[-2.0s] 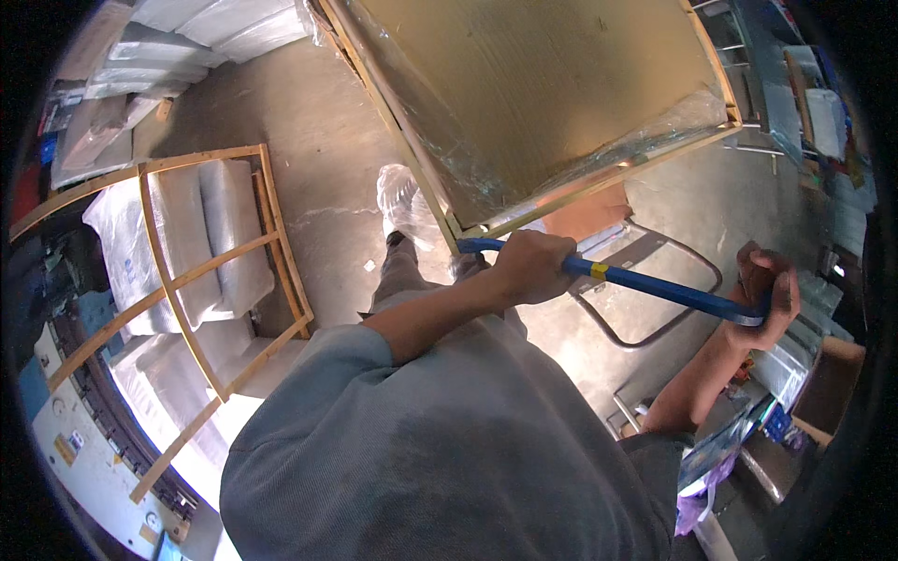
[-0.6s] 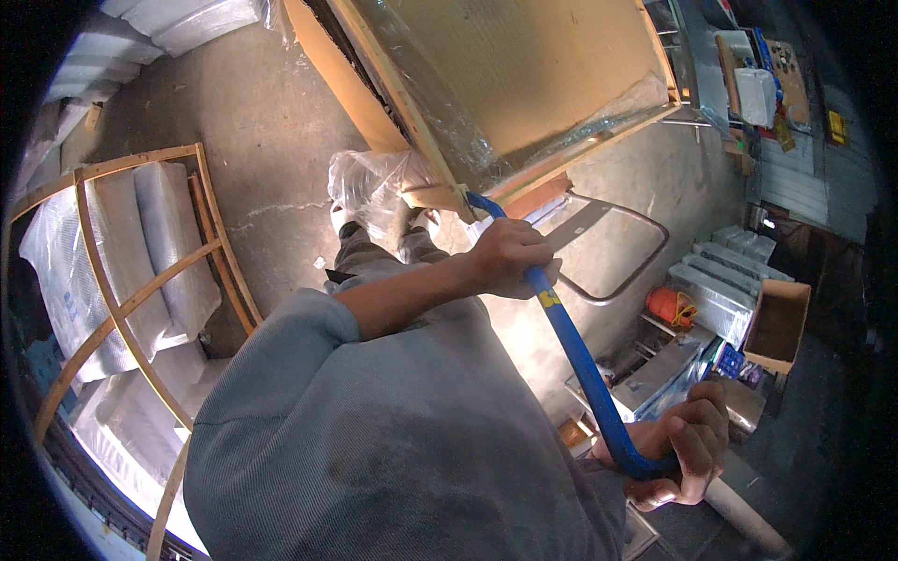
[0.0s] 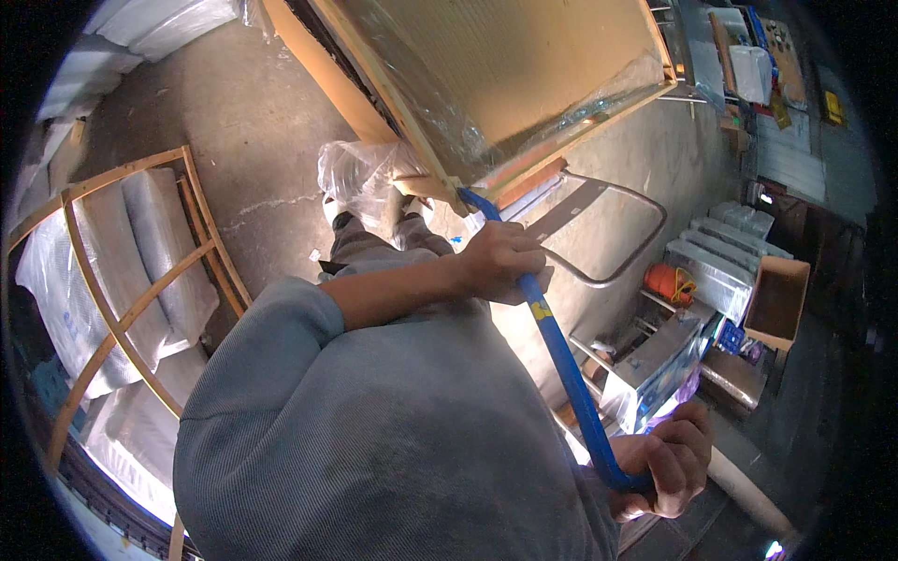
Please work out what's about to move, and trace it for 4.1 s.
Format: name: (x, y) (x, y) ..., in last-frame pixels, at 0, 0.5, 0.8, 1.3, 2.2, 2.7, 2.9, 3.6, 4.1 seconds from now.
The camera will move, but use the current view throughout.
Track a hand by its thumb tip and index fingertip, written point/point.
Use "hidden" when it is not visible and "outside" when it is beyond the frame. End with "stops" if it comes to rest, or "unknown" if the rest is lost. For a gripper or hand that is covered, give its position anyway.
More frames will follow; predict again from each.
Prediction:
blue crowbar with yellow band: (556, 344) (551, 326) (610, 209) (635, 178) (544, 344) (611, 253) (628, 193) (543, 253) (403, 345)
left hand: (545, 272)/(523, 273) (533, 242)/(515, 245) (562, 202)/(546, 200) (586, 180)/(574, 175) (536, 258)/(519, 262) (558, 209)/(535, 217) (564, 193)/(549, 195) (532, 223)/(514, 225) (522, 256)/(500, 252)
right hand: (636, 501)/(649, 451) (627, 493)/(653, 433) (797, 225)/(790, 174) (794, 157)/(774, 127) (614, 505)/(634, 436) (766, 274)/(746, 235) (765, 169)/(739, 153) (666, 394)/(700, 343) (474, 450)/(533, 418)

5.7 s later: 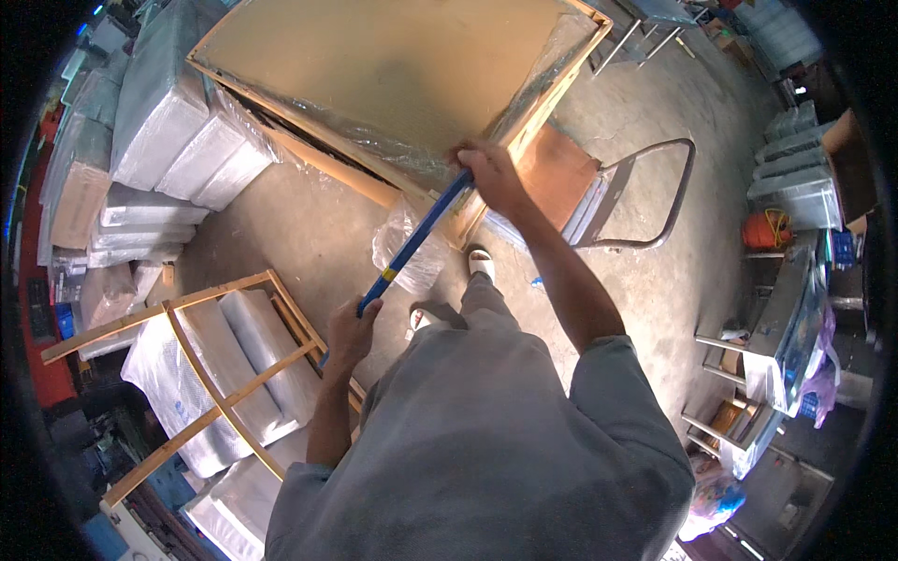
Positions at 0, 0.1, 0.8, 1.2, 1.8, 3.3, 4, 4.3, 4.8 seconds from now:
blue crowbar with yellow band: (407, 250) (402, 262) (423, 272) (411, 264) (426, 276) (445, 276) (421, 278) (419, 259) (409, 254)
left hand: (383, 295)/(370, 304) (382, 310)/(370, 319) (405, 307)/(392, 307) (394, 292)/(382, 294) (412, 301)/(405, 300) (406, 295)/(405, 303) (387, 322)/(383, 339) (375, 306)/(374, 330) (377, 310)/(357, 322)
right hand: (470, 149)/(460, 139) (451, 177)/(458, 163) (474, 198)/(458, 210) (466, 205)/(451, 218) (468, 223)/(465, 235) (501, 166)/(520, 170) (470, 192)/(472, 161) (470, 175)/(470, 141) (450, 163)/(469, 137)

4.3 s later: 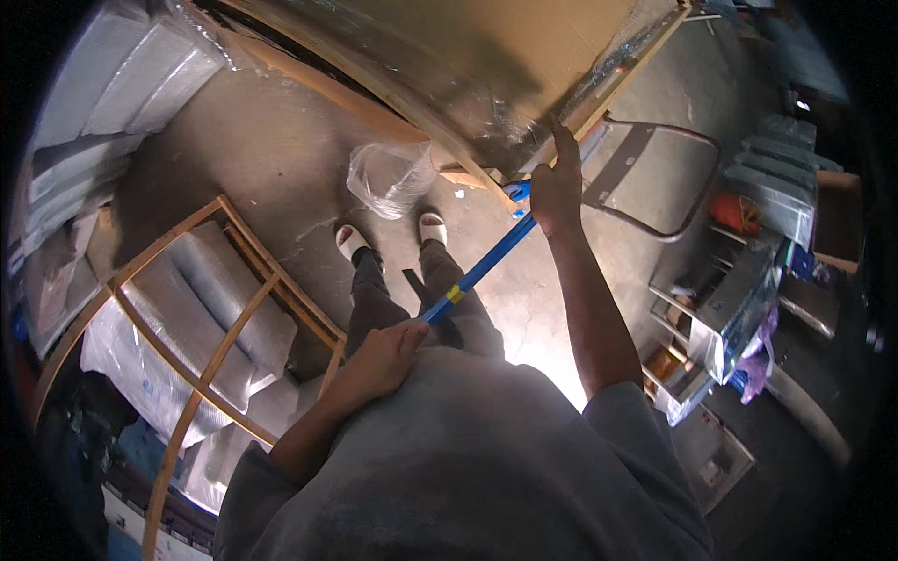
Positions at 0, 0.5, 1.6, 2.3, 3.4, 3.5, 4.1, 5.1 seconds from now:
blue crowbar with yellow band: (480, 269) (479, 273) (651, 345) (589, 348) (645, 357) (639, 360) (657, 314) (650, 307)
left hand: (425, 328)/(414, 343) (428, 333)/(399, 342) (611, 241)/(593, 249) (592, 274)/(566, 269) (611, 253)/(596, 267) (607, 257)/(590, 270) (616, 241)/(596, 244) (609, 237)/(594, 242)
right hand: (545, 163)/(554, 118) (543, 157)/(575, 131) (728, 474)/(737, 455) (649, 536)/(664, 507) (711, 487)/(741, 433) (685, 503)/(723, 455) (739, 454)/(761, 398) (761, 374)/(763, 340)

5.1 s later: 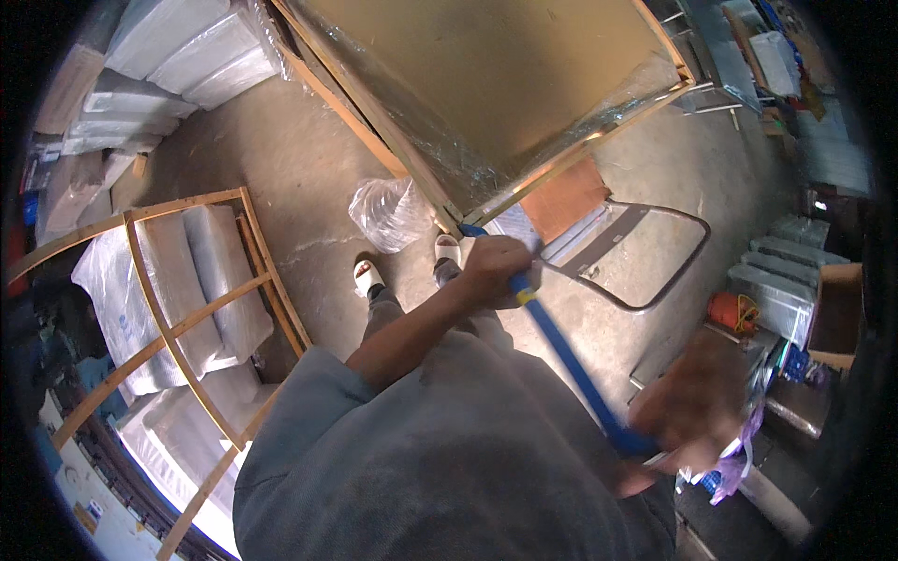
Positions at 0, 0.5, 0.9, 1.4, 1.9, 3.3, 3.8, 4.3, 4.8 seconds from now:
blue crowbar with yellow band: (550, 331) (369, 352) (377, 355) (585, 289) (617, 254) (569, 331) (543, 393) (498, 382) (451, 364)
left hand: (534, 273)/(517, 272) (439, 293)/(436, 293) (450, 287)/(445, 287) (554, 250)/(546, 253) (564, 242)/(561, 241) (541, 261)/(523, 272) (538, 334)/(523, 339) (502, 340)/(494, 336) (474, 333)/(463, 332)
right hand: (678, 416)/(680, 376) (302, 459)/(312, 452) (298, 447)/(336, 456) (736, 351)/(717, 341) (751, 265)/(735, 261) (684, 423)/(677, 400) (598, 494)/(606, 475) (533, 460)/(539, 437) (477, 443)/(468, 424)

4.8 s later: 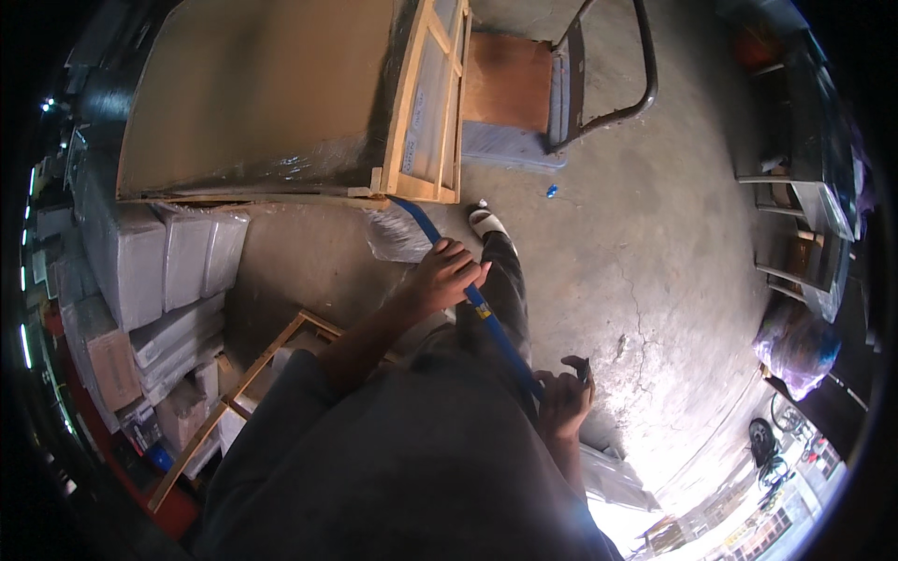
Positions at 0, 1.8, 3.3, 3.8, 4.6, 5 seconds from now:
blue crowbar with yellow band: (487, 316) (542, 261) (347, 228) (393, 137) (517, 296) (478, 253)
left hand: (484, 270)/(470, 278) (511, 259)/(510, 240) (419, 196)/(405, 199) (431, 159)/(424, 163) (492, 266)/(488, 254) (469, 223)/(458, 222)
right hand: (581, 377)/(563, 361) (647, 243)/(626, 235) (75, 162)/(105, 162) outside (672, 376)/(669, 352) (664, 309)/(628, 281)

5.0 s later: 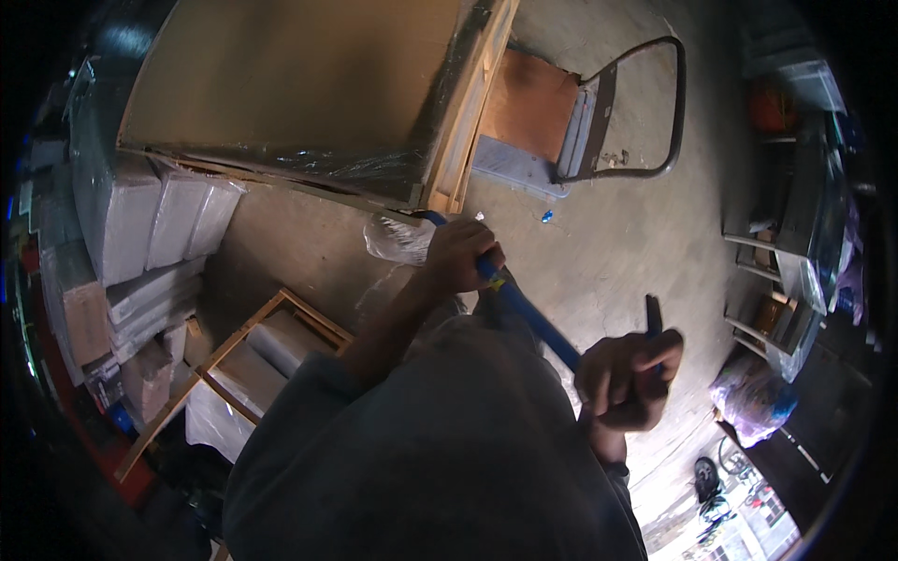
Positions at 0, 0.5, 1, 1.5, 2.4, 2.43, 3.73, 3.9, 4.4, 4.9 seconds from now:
blue crowbar with yellow band: (516, 302) (551, 252) (560, 230) (513, 275) (449, 282) (447, 282) (451, 272) (453, 273) (443, 258) (452, 240)
left hand: (495, 260)/(487, 257) (520, 233)/(508, 232) (524, 233)/(513, 228) (494, 267)/(493, 258) (448, 270)/(444, 267) (444, 272)/(440, 268) (442, 256)/(438, 250) (445, 265)/(441, 262) (441, 255)/(436, 252) (446, 246)/(439, 236)
right hand: (659, 384)/(640, 362) (710, 257)/(699, 241) (686, 220)/(682, 204) (590, 269)/(572, 263) (499, 274)/(484, 275) (496, 275)/(481, 276) (476, 244)/(459, 266) (477, 244)/(460, 267) (461, 227)/(447, 249) (475, 208)/(464, 229)

